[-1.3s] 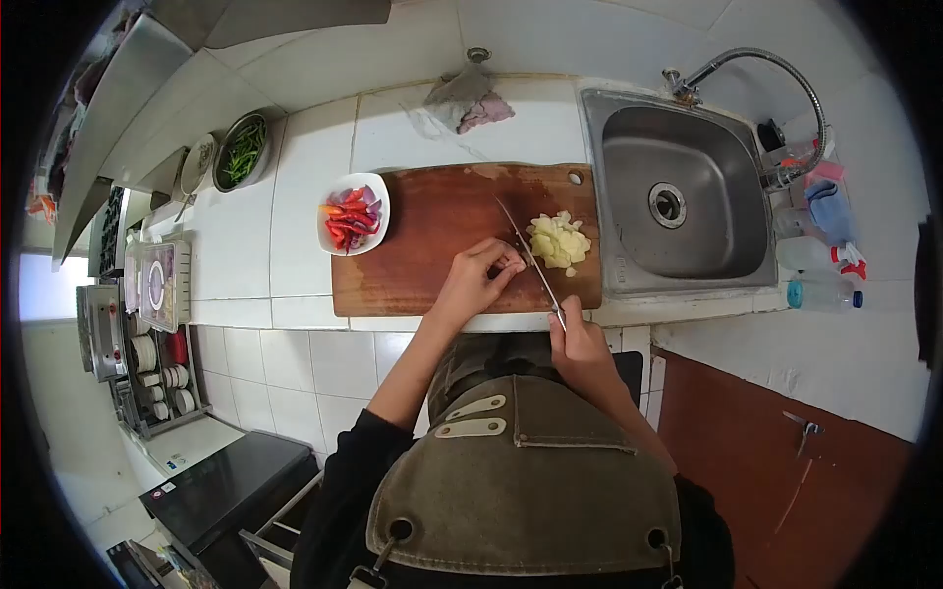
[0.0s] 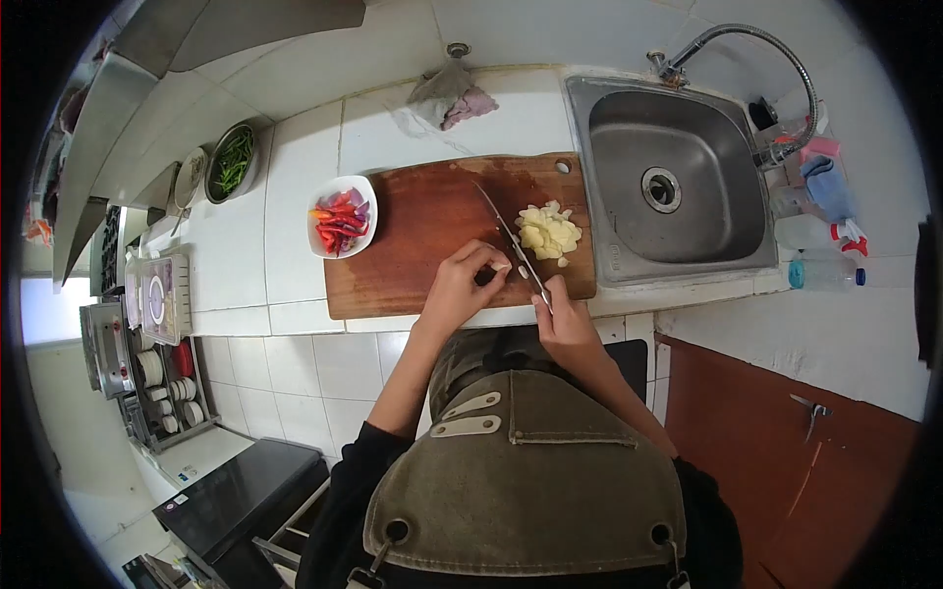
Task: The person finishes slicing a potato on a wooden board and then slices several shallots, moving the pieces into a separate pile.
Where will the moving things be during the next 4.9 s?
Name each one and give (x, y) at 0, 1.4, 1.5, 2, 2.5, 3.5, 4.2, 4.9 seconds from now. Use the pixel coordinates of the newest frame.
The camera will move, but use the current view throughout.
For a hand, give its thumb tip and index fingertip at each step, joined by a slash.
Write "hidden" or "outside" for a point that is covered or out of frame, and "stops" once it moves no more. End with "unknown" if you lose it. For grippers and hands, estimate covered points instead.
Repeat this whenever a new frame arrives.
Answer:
right hand: (537, 298)/(547, 292) (546, 314)/(557, 311) (546, 317)/(558, 312) (539, 303)/(552, 297) (532, 294)/(543, 288) (541, 310)/(552, 302) (530, 298)/(542, 290) (528, 294)/(539, 286)

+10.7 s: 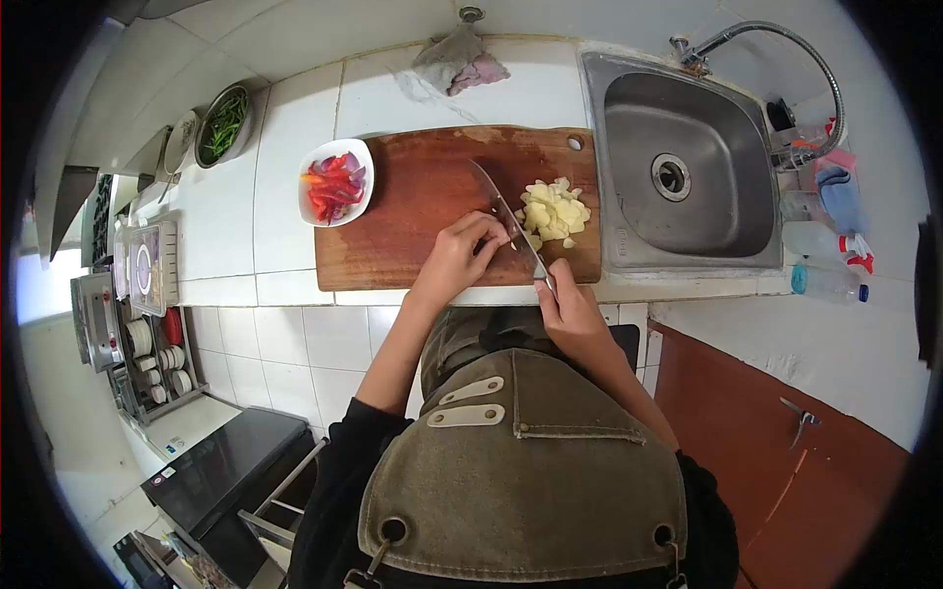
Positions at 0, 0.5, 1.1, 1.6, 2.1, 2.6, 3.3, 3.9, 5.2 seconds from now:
kitchen knife: (517, 230) (506, 223) (531, 213) (516, 222) (499, 221) (558, 214) (577, 239) (552, 232) (464, 235)
pile of pale yellow potato slices: (554, 211) (554, 211) (554, 211) (554, 211) (554, 211) (554, 211) (546, 203) (534, 202) (534, 202)
left hand: (499, 241)/(499, 235) (500, 242)/(498, 235) (484, 213)/(477, 192) (547, 252)/(553, 221) (546, 241)/(548, 225) (486, 193)/(478, 149) (538, 221)/(537, 175) (403, 196)/(410, 175) (326, 173)/(322, 166)
right hand: (538, 285)/(550, 280) (528, 276)/(539, 272) (561, 270)/(579, 253) (548, 278)/(569, 256) (543, 276)/(563, 259) (577, 277)/(594, 272) (583, 276)/(597, 277) (575, 277)/(575, 272) (478, 292)/(491, 274)

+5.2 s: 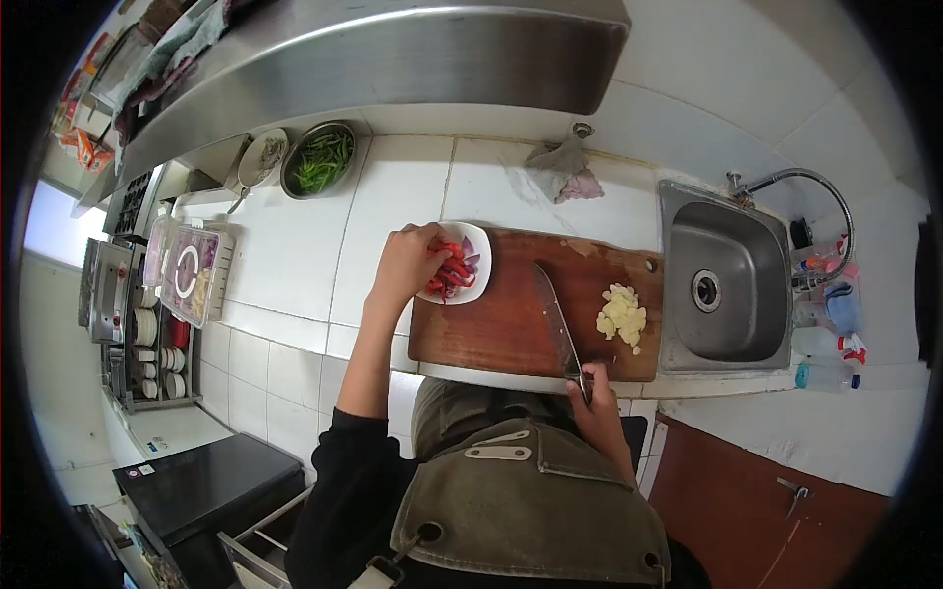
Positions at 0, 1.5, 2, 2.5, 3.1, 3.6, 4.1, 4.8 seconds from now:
left hand: (444, 251)/(440, 243) (563, 330)/(566, 322) (562, 327)/(562, 324) (561, 327)/(561, 324) (559, 328)/(558, 323) stops

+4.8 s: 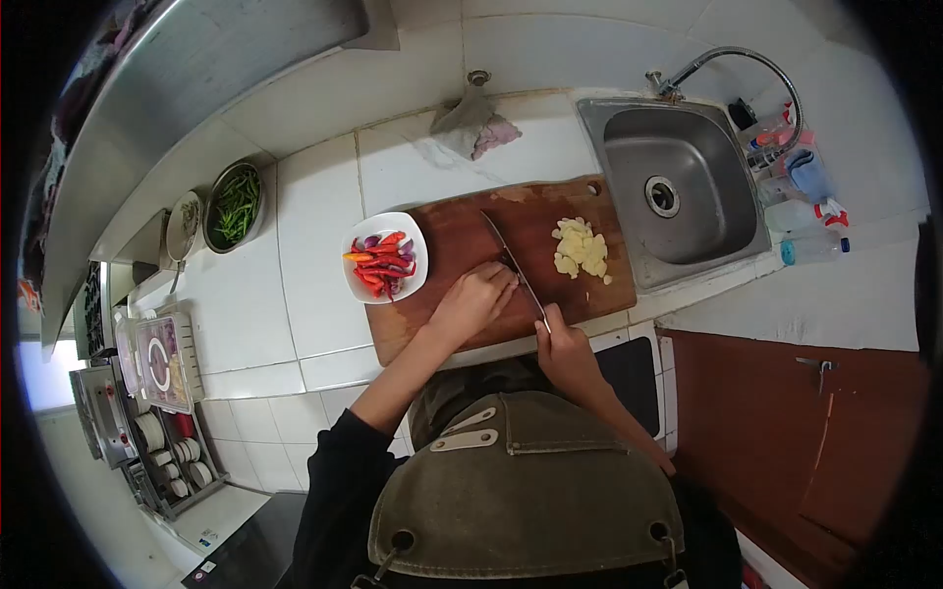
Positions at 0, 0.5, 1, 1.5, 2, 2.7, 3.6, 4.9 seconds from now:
kitchen knife: (520, 274) (534, 268) (538, 284) (559, 268) (537, 277) stops
peeled purple shallot: (517, 283) (534, 274) (545, 268) (556, 263) (539, 272) (536, 272) (559, 275) (559, 271)
peeled purple shallot: hidden hidden hidden hidden (398, 253) (485, 280) hidden (531, 279)
left hand: (512, 288)/(509, 282) (510, 288)/(509, 280) (370, 248)/(368, 239) (408, 252)/(405, 239) (404, 252)/(403, 239) (503, 284)/(506, 275) (556, 278)/(563, 261) (523, 283)/(525, 277)
right hand: (538, 327)/(544, 319) (548, 318)/(554, 312) (554, 327)/(559, 320) (569, 316)/(574, 309) (550, 336)/(561, 318) (543, 343)/(561, 309) (545, 345)/(557, 311) (554, 336)/(558, 321)

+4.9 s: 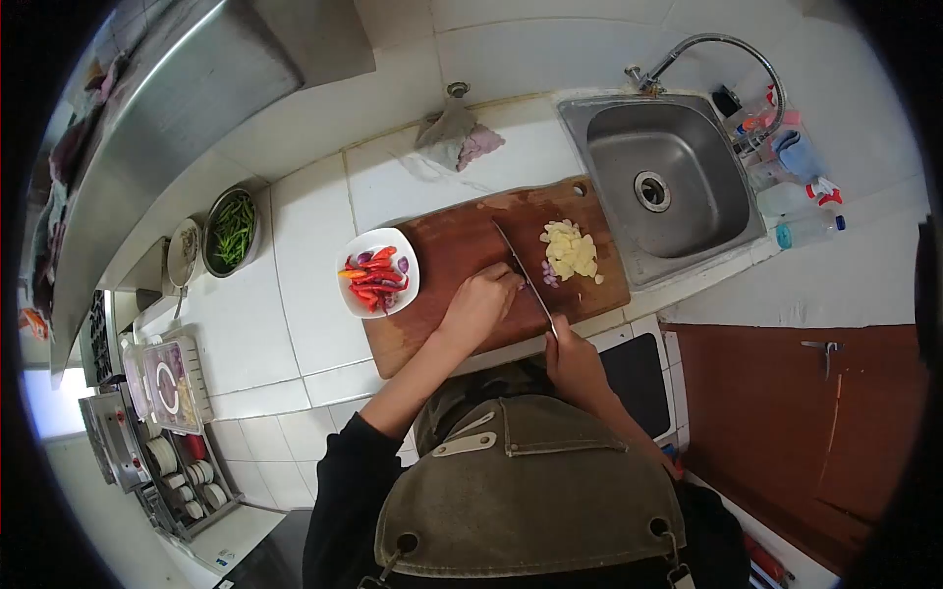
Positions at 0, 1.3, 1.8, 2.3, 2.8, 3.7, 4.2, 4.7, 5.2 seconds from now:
kitchen knife: (530, 283) (519, 271) (514, 270) (515, 273) (513, 271) (515, 269) (514, 265) (540, 262) (523, 274)
peeled purple shallot: (522, 284) (514, 283) (513, 286) (514, 285) (513, 286) (513, 286) (516, 284) (548, 273) (537, 281)
left hand: (514, 289)/(515, 282) (513, 288)/(514, 282) (511, 289)/(514, 282) (510, 289)/(513, 283) (511, 290)/(513, 282) (510, 289)/(511, 284) (509, 289)/(510, 283) (517, 274)/(520, 264) (529, 293)/(540, 264)
right hand: (548, 339)/(551, 324) (540, 324)/(545, 310) (541, 322)/(544, 308) (541, 326)/(545, 314) (539, 326)/(542, 310) (537, 323)/(542, 310) (533, 314)/(539, 302) (557, 315)/(567, 298) (547, 329)/(555, 311)

